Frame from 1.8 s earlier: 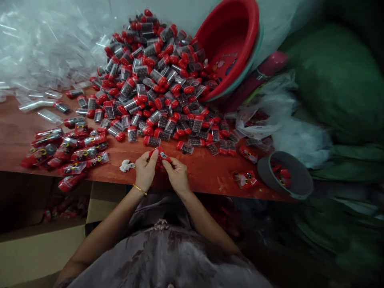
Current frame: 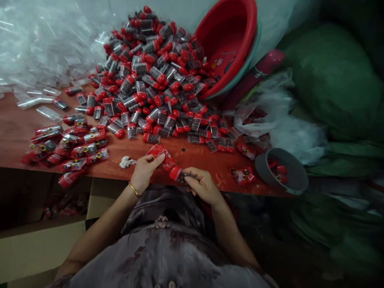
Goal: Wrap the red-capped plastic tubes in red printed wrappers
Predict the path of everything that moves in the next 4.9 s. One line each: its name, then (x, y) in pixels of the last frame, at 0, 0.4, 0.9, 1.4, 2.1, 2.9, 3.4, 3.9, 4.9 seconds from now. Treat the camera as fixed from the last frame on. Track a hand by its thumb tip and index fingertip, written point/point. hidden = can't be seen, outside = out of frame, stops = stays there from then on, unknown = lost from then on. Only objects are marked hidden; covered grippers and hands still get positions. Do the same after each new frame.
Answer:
red printed wrapper: (163, 158) (164, 160) (165, 162) (167, 159) (170, 159) (162, 161) (156, 163) hidden hidden
red-capped plastic tube: (181, 175) (178, 174) (175, 170) (173, 167) (173, 164) (167, 164) (160, 164) hidden hidden
red-capped plastic tube: (196, 139) (196, 139) (196, 139) (196, 139) (196, 139) (196, 139) (196, 139) (187, 147) (188, 149)
left hand: (167, 155)/(166, 158) (167, 156)/(166, 158) (170, 159)/(168, 159) (171, 161)/(172, 167) (175, 160)/(179, 165) (167, 160)/(172, 160) (161, 161)/(165, 164) (114, 159)/(118, 152) (162, 152)/(162, 147)
right hand: (184, 178)/(180, 177) (182, 176)/(178, 177) (178, 173)/(174, 173) (176, 167)/(172, 168) (176, 167)/(172, 171) (166, 169)/(169, 169) (160, 169)/(167, 173) (181, 154)/(184, 144) (178, 159)/(179, 152)

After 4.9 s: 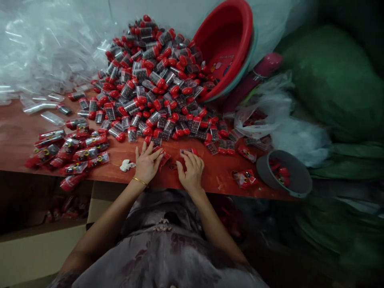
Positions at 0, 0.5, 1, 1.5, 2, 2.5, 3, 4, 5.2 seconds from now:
red printed wrapper: (161, 156) (168, 152) (164, 156) (161, 153) (161, 157) (167, 161) (172, 164) (169, 164) (92, 182)
red-capped plastic tube: (188, 152) (189, 151) (189, 151) (187, 157) (191, 164) (184, 179) (184, 172) (173, 168) (92, 182)
left hand: (162, 155)/(162, 150) (170, 159)/(167, 154) (172, 161)/(172, 165) (164, 149)/(163, 154) (164, 152)/(165, 158) (173, 160)/(172, 163) (181, 167)/(178, 165) (174, 161)/(176, 160) (107, 178)/(114, 177)
right hand: (178, 161)/(178, 155) (175, 158)/(173, 162) (175, 159)/(173, 170) (183, 160)/(185, 153) (189, 166)/(195, 159) (190, 176)/(183, 178) (189, 170)/(182, 170) (176, 170)/(170, 170) (165, 164)/(172, 157)

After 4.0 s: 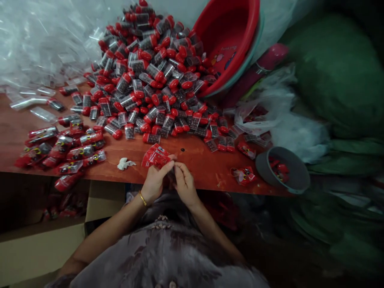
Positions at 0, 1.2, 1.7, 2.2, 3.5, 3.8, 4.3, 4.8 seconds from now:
red printed wrapper: (167, 163) (86, 184) (100, 170) hidden (108, 161) stops
red-capped plastic tube: (172, 168) (86, 184) (100, 170) hidden (108, 161) stops
red printed wrapper: hidden (158, 155) (158, 155) (158, 155) (165, 153) (165, 154) (163, 154) (169, 159)
red-capped plastic tube: (211, 144) (211, 144) (201, 148) (201, 149) (202, 147) (202, 147) (201, 153) (188, 177)
left hand: (173, 160)/(175, 159) (103, 178)/(110, 177) (111, 171)/(105, 166) (121, 156)/(120, 156) (170, 159)/(170, 160) (171, 157)/(169, 157) (166, 154)/(165, 159) (172, 159)/(171, 163)
right hand: (175, 168)/(169, 169) (163, 162)/(170, 155) (197, 155)/(200, 148) (197, 155)/(201, 147) (173, 157)/(171, 165) (176, 156)/(173, 164) (199, 157)/(203, 152) (195, 178)/(189, 175)

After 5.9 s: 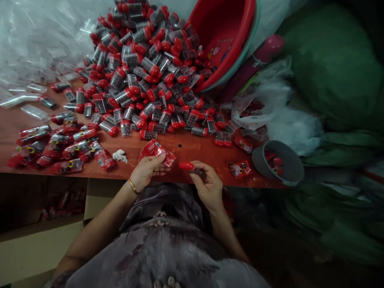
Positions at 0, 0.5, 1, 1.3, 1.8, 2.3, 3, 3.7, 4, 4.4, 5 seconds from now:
red printed wrapper: (164, 156) (172, 163) (170, 157) (169, 158) (167, 160) (130, 146) hidden hidden hidden hidden hidden
red-capped plastic tube: (191, 168) (181, 167) (184, 160) (178, 161) (173, 163) (129, 145) hidden hidden hidden hidden hidden
red printed wrapper: hidden hidden hidden hidden hidden (152, 146) (156, 149) (159, 142) (161, 147) (160, 143) (163, 148)
red-capped plastic tube: (199, 131) (199, 131) (199, 131) (199, 131) (199, 131) (199, 131) (193, 146) (195, 146) (195, 146) (199, 147) (179, 164)
left hand: (168, 153)/(169, 160) (171, 157)/(172, 162) (175, 159)/(172, 158) (175, 160)/(171, 164) (176, 159)/(178, 163) (140, 142)/(143, 147) (157, 152)/(156, 147) (161, 150)/(158, 145) (165, 146)/(162, 148) (161, 141)/(158, 146) (163, 147)/(161, 152)
right hand: (191, 173)/(193, 167) (189, 176)/(181, 172) (184, 167)/(184, 157) (180, 164)/(178, 168) (172, 167)/(170, 169) (158, 149)/(158, 156) (187, 150)/(188, 146) (166, 146)/(163, 150) (167, 146)/(166, 156) (194, 144)/(202, 149) (177, 165)/(176, 166)

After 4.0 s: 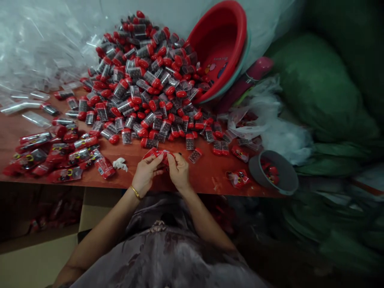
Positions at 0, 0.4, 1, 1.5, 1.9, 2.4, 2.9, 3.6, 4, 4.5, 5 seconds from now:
red printed wrapper: (162, 156) (162, 152) (164, 158) (164, 154) (163, 155) (166, 152) (164, 152) (163, 156) (153, 154) (155, 156) (157, 158)
red-capped plastic tube: (195, 156) (198, 156) (180, 174) (177, 167) (174, 167) (171, 164) (170, 163) (174, 167) (173, 172) (183, 169) (183, 173)
left hand: (166, 156)/(163, 157) (162, 151)/(159, 155) (165, 156)/(161, 161) (171, 163)/(165, 161) (167, 160)/(163, 163) (164, 156)/(168, 161) (163, 154)/(167, 161) (172, 160)/(169, 163) (160, 149)/(156, 153) (161, 148)/(157, 154) (166, 153)/(163, 158)
right hand: (168, 155)/(166, 164) (193, 152)/(200, 157) (178, 174)/(177, 175) (174, 167)/(172, 167) (171, 170)/(172, 166) (177, 165)/(173, 167) (176, 164)/(173, 167) (174, 166)/(172, 167) (176, 169)/(174, 172) (187, 164)/(184, 176) (190, 168)/(182, 169)

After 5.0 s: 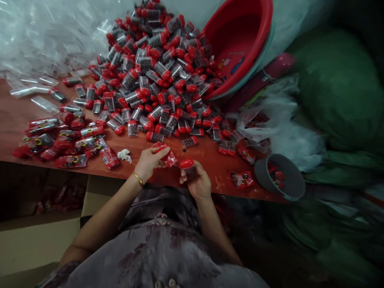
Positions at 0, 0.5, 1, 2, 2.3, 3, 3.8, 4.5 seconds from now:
red printed wrapper: (163, 152) (172, 162) (183, 163) (171, 159) (171, 158) (172, 161) (173, 163) (162, 160)
red-capped plastic tube: (189, 169) (198, 155) (201, 154) (202, 160) (194, 164) (182, 173) (180, 166) (164, 162)
left hand: (173, 148)/(169, 153) (180, 166)/(172, 171) (181, 174)/(175, 153) (170, 155)/(169, 162) (170, 154)/(167, 156) (171, 156)/(168, 159) (178, 161)/(174, 163) (162, 158)/(165, 165)
right hand: (196, 165)/(188, 165) (196, 160)/(199, 152) (193, 163)/(189, 166) (206, 158)/(199, 153) (198, 168)/(199, 168) (186, 176)/(183, 180) (177, 169)/(179, 166) (162, 167)/(164, 159)

